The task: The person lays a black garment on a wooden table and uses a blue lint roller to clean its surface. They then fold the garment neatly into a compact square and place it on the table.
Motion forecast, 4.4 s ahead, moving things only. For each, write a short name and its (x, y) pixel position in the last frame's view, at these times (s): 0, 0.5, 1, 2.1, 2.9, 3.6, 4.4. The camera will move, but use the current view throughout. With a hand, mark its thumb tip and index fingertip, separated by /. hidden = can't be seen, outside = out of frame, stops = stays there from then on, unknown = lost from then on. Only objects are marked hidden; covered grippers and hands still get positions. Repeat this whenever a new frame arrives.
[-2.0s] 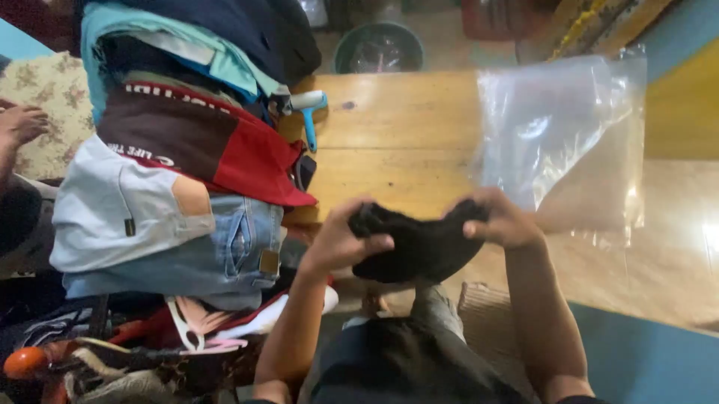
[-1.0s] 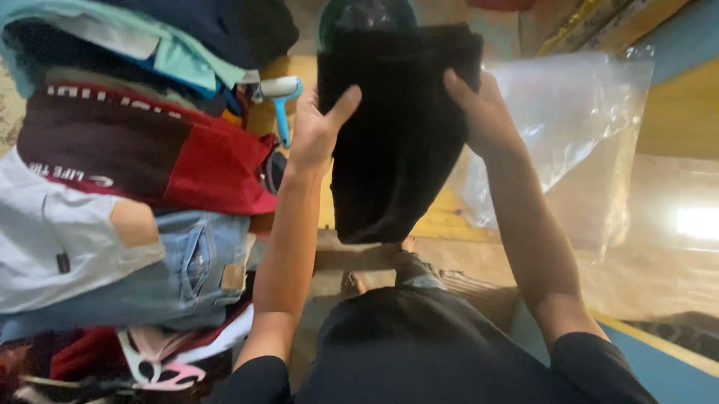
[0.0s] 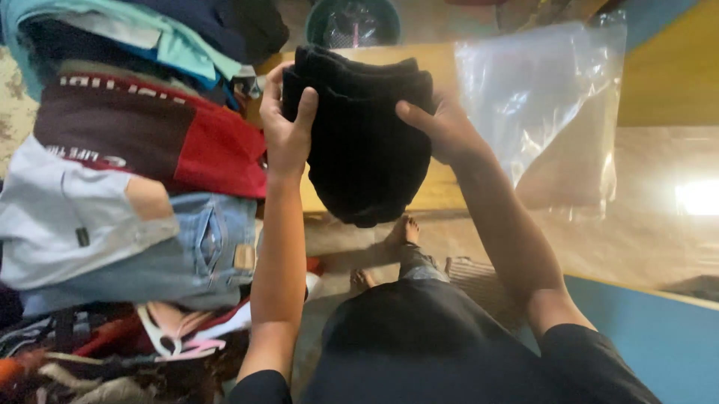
black garment: (362, 137) (362, 193) (393, 156) (388, 126) (388, 132) (388, 124) (389, 130)
left hand: (315, 97)/(303, 70) (325, 166)/(315, 139) (342, 132)/(341, 112) (365, 165)/(351, 161) (370, 165)/(363, 172) (383, 177)/(377, 186) (380, 209)/(372, 213)
right hand: (398, 110)/(380, 105) (421, 167)/(417, 153) (441, 111)/(452, 125) (417, 172)/(427, 159) (409, 166)/(415, 175) (397, 173)/(406, 179) (414, 205)/(422, 213)

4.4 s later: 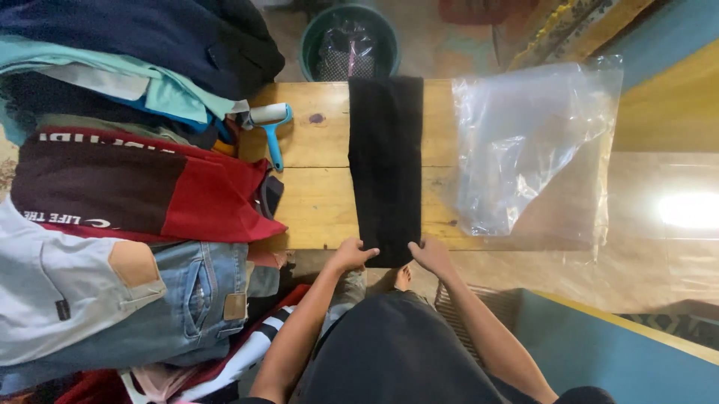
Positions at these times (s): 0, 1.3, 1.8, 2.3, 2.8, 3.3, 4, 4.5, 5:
blue lint roller: (270, 128) (270, 128) (270, 131) (354, 162) (370, 193) (346, 208) (357, 206) (366, 205) (388, 207)
left hand: (375, 249)/(366, 250) (310, 177)/(295, 162) (283, 154)/(272, 153) (357, 186)/(350, 185) (374, 210)/(367, 211) (351, 223)/(347, 227) (360, 224)/(357, 224) (370, 221)/(364, 222) (388, 222)/(383, 221)
right hand: (409, 245)/(417, 253) (363, 199)/(369, 174) (358, 130)/(364, 109) (392, 226)/(404, 203) (402, 232)/(418, 226) (402, 242)/(413, 242) (408, 239)/(413, 243) (418, 242)/(427, 230) (418, 247)/(417, 240)

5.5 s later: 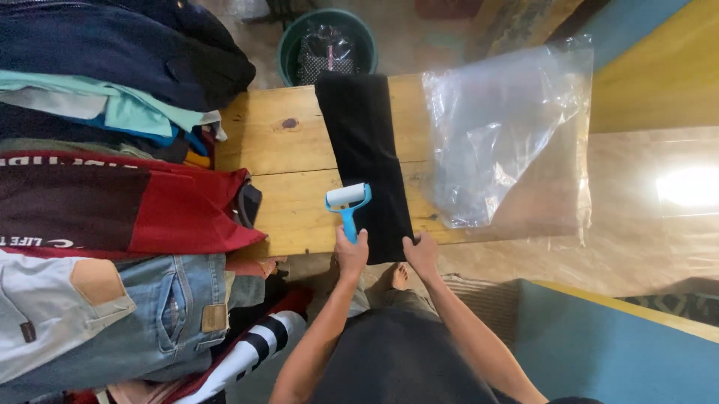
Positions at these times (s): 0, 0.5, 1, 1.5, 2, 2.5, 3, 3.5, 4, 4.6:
blue lint roller: (347, 212) (373, 211) (371, 210) (377, 180) (369, 145) (370, 204) (361, 236) (373, 195) (327, 270) (323, 210)
left hand: (364, 231)/(353, 231) (382, 234)/(375, 228) (380, 231)/(373, 227) (385, 195)/(375, 192) (374, 160)/(364, 158) (369, 219)/(365, 221) (366, 252)/(358, 253) (376, 211)/(362, 205) (327, 288)/(322, 287) (324, 228)/(320, 233)
right hand: (404, 240)/(409, 243) (400, 250)/(405, 255) (399, 259)/(413, 270) (380, 250)/(382, 226) (378, 247)/(387, 220) (395, 267)/(396, 247) (409, 241)/(400, 236) (424, 224)/(419, 214) (346, 186)/(347, 159) (358, 257)/(362, 227)

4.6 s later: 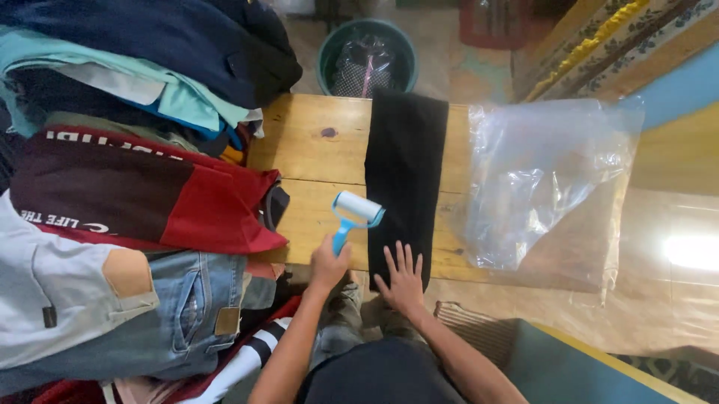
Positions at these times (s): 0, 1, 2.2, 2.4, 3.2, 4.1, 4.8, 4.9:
black garment: (402, 189) (404, 179) (395, 195) (399, 200) (393, 205) (390, 211) (358, 233) (346, 244)
blue lint roller: (348, 223) (389, 234) (378, 197) (397, 155) (294, 178) stops
left hand: (347, 243)/(341, 246) (394, 254)/(385, 250) (380, 215)/(373, 213) (399, 171)/(390, 171) (306, 192)/(281, 188) (410, 141)/(384, 126) (342, 204)/(349, 197) (319, 213)/(326, 209)
right hand: (375, 276)/(384, 247) (384, 270)/(383, 249) (360, 261)/(364, 237) (356, 263)/(364, 235) (415, 154)/(433, 159) (384, 154)/(384, 145) (407, 220)/(389, 168) (396, 239)/(390, 215)

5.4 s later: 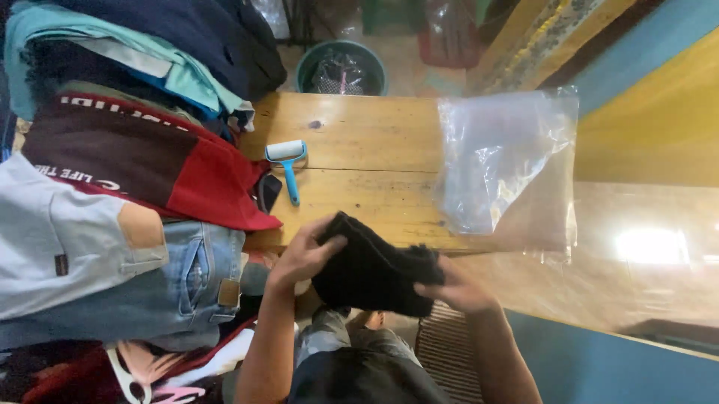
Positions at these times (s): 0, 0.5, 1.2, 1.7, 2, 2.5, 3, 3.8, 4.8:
black garment: (375, 272) (404, 247) (381, 134) (388, 188) (390, 154) (366, 160) (366, 161) (370, 166) (372, 168)
left hand: (354, 239)/(355, 236) (353, 212)/(357, 196) (339, 83)/(342, 86) (349, 144)/(350, 146) (347, 93)/(345, 97) (343, 105)/(328, 100) (345, 185)/(339, 176) (354, 193)/(343, 194) (357, 227)/(345, 239)
right hand: (402, 296)/(397, 273) (433, 236)/(440, 208) (418, 85)/(418, 90) (422, 184)/(417, 190) (432, 140)/(430, 150) (386, 101)/(417, 86) (391, 191)/(406, 191) (392, 189)/(394, 195) (386, 223)/(395, 229)

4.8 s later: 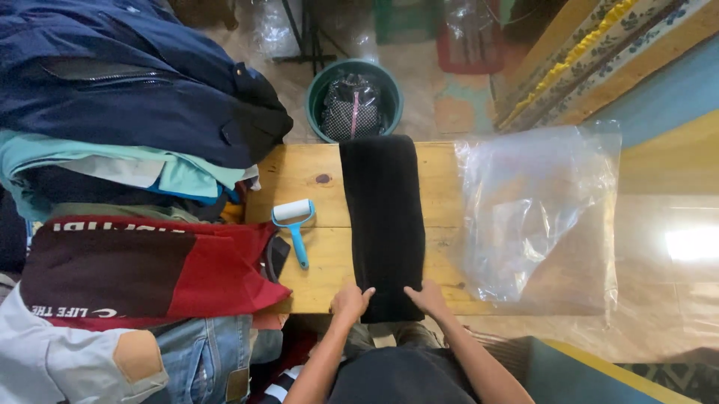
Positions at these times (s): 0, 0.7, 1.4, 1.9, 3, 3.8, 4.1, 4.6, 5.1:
blue lint roller: (294, 228) (294, 228) (294, 228) (294, 228) (395, 184) (363, 204) (402, 162) (302, 227) (299, 246)
left hand: (371, 291)/(359, 302) (390, 265)/(383, 241) (371, 233)/(355, 228) (355, 237)/(349, 235) (401, 200)/(391, 195) (366, 218)/(361, 215) (399, 174)/(392, 172) (301, 240)/(297, 234) (300, 261)/(295, 253)
right hand: (401, 289)/(411, 292) (395, 261)/(396, 238) (389, 244)/(387, 223) (392, 229)/(396, 207) (399, 256)/(413, 234) (394, 242)/(403, 219) (391, 244)/(401, 220) (389, 191)/(399, 170) (360, 246)/(364, 220)

